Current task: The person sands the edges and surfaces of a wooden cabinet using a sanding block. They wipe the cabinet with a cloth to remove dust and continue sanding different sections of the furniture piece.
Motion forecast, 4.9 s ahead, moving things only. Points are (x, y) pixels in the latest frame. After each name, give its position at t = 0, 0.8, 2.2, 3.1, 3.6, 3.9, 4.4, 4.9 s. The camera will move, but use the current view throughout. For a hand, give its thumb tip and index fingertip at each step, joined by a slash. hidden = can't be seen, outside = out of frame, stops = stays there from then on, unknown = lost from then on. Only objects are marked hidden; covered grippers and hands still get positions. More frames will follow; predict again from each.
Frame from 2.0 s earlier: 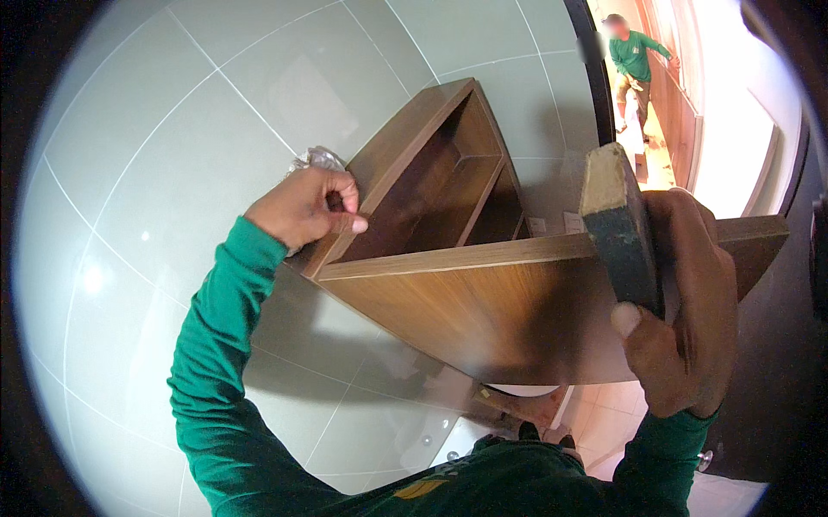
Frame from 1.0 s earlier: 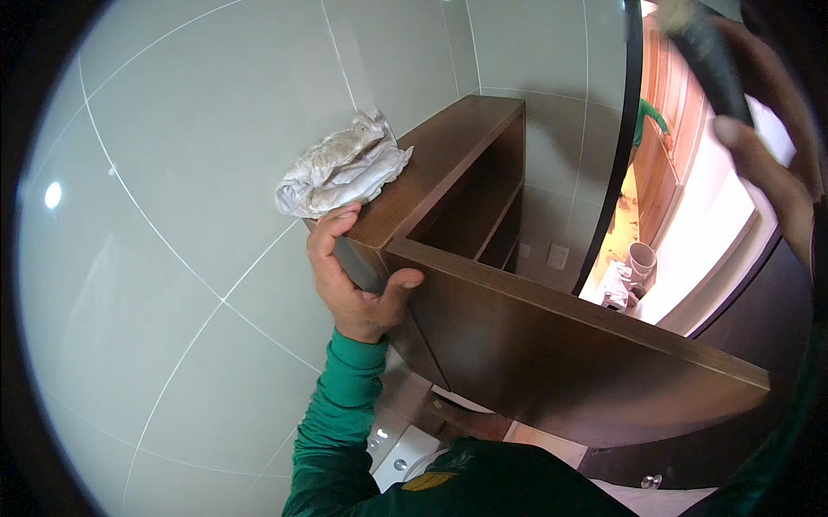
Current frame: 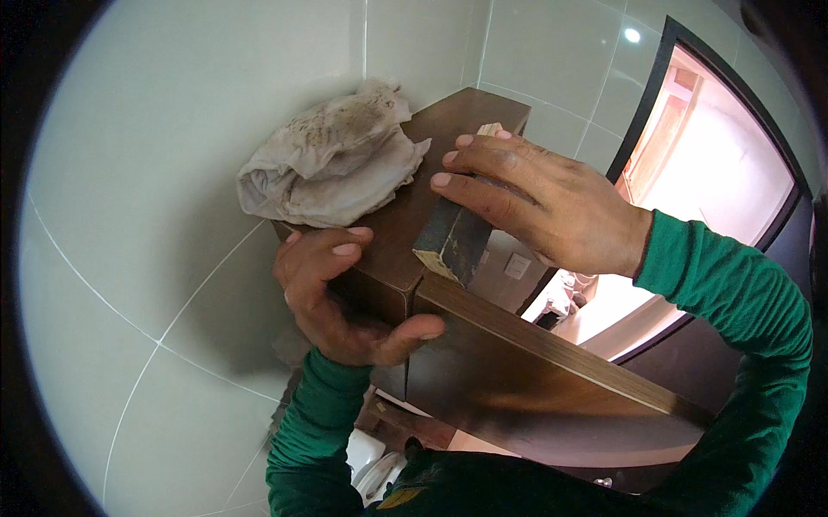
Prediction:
sanding block: (463, 213) (473, 207) (453, 221) (496, 176) (528, 160) (501, 192) (520, 150) (531, 121)
left hand: (447, 327)/(345, 254) (440, 339)/(357, 282) (438, 329)/(348, 278) (434, 344)/(347, 287) (432, 335)/(348, 284) (429, 350)/(352, 291) (402, 395)/(349, 313) (403, 389)/(355, 311)
right hand: (499, 223)/(446, 178) (504, 219)/(460, 165) (494, 221)/(438, 171) (516, 190)/(491, 137) (534, 130)/(523, 158) (510, 152)/(497, 186) (523, 113)/(511, 147) (529, 96)/(522, 116)

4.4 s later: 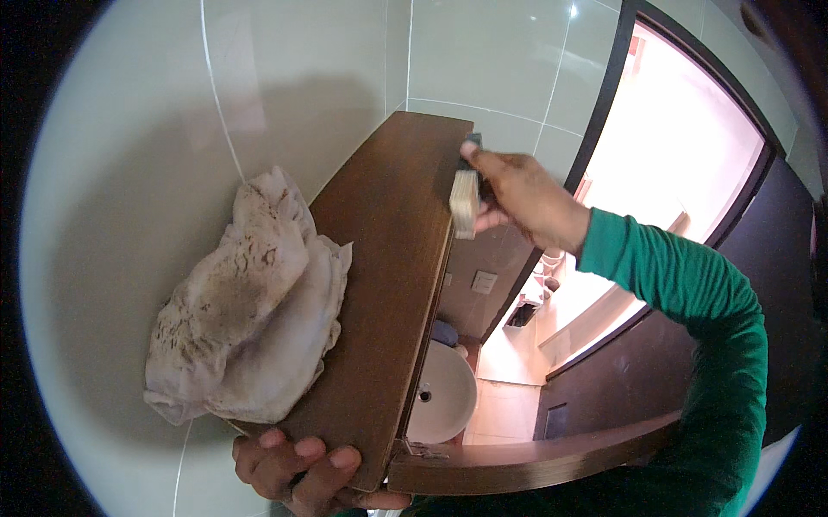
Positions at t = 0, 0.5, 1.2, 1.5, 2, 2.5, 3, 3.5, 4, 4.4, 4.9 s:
sanding block: (467, 187) (474, 137) (466, 183) (480, 127) (454, 212) (469, 175) (480, 132) (456, 219) (482, 129) (470, 164) (458, 184)
left hand: (398, 508)/(323, 463) (397, 496)/(327, 456) (387, 502)/(356, 500) (386, 502)/(358, 507) (385, 500)/(367, 512) (381, 488)/(368, 513) (385, 487)/(374, 516) (381, 480)/(374, 515) (383, 483)/(372, 516) (388, 489)/outside (385, 483)/outside
right hand: (465, 144)/(457, 183) (468, 108)/(463, 132) (460, 144)/(459, 184) (471, 101)/(470, 126) (445, 173)/(452, 190) (461, 145)/(459, 169) (471, 106)/(466, 123) (448, 190)/(456, 214) (474, 104)/(471, 125) (460, 134)/(463, 164) (453, 151)/(458, 175)

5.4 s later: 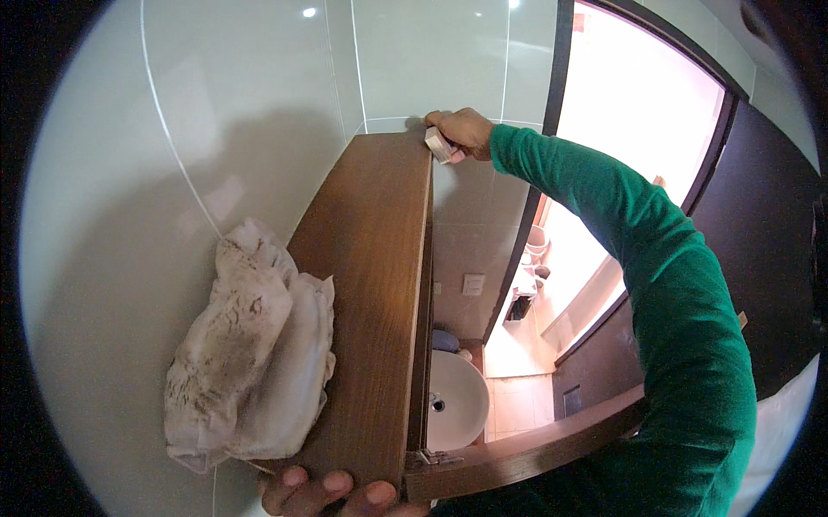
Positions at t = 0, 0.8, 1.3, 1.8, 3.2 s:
sanding block: (437, 141) (404, 317) (432, 193) (404, 289) (387, 371)
left hand: (414, 494)/(377, 498) (406, 484)/(337, 453) (439, 475)/(321, 479) (446, 479)/(331, 485) (381, 493)/(315, 487)
right hand: (422, 119)/(424, 137) (377, 305)/(419, 270) (456, 185)/(422, 161) (433, 261)/(375, 253) (407, 326)/(343, 340)

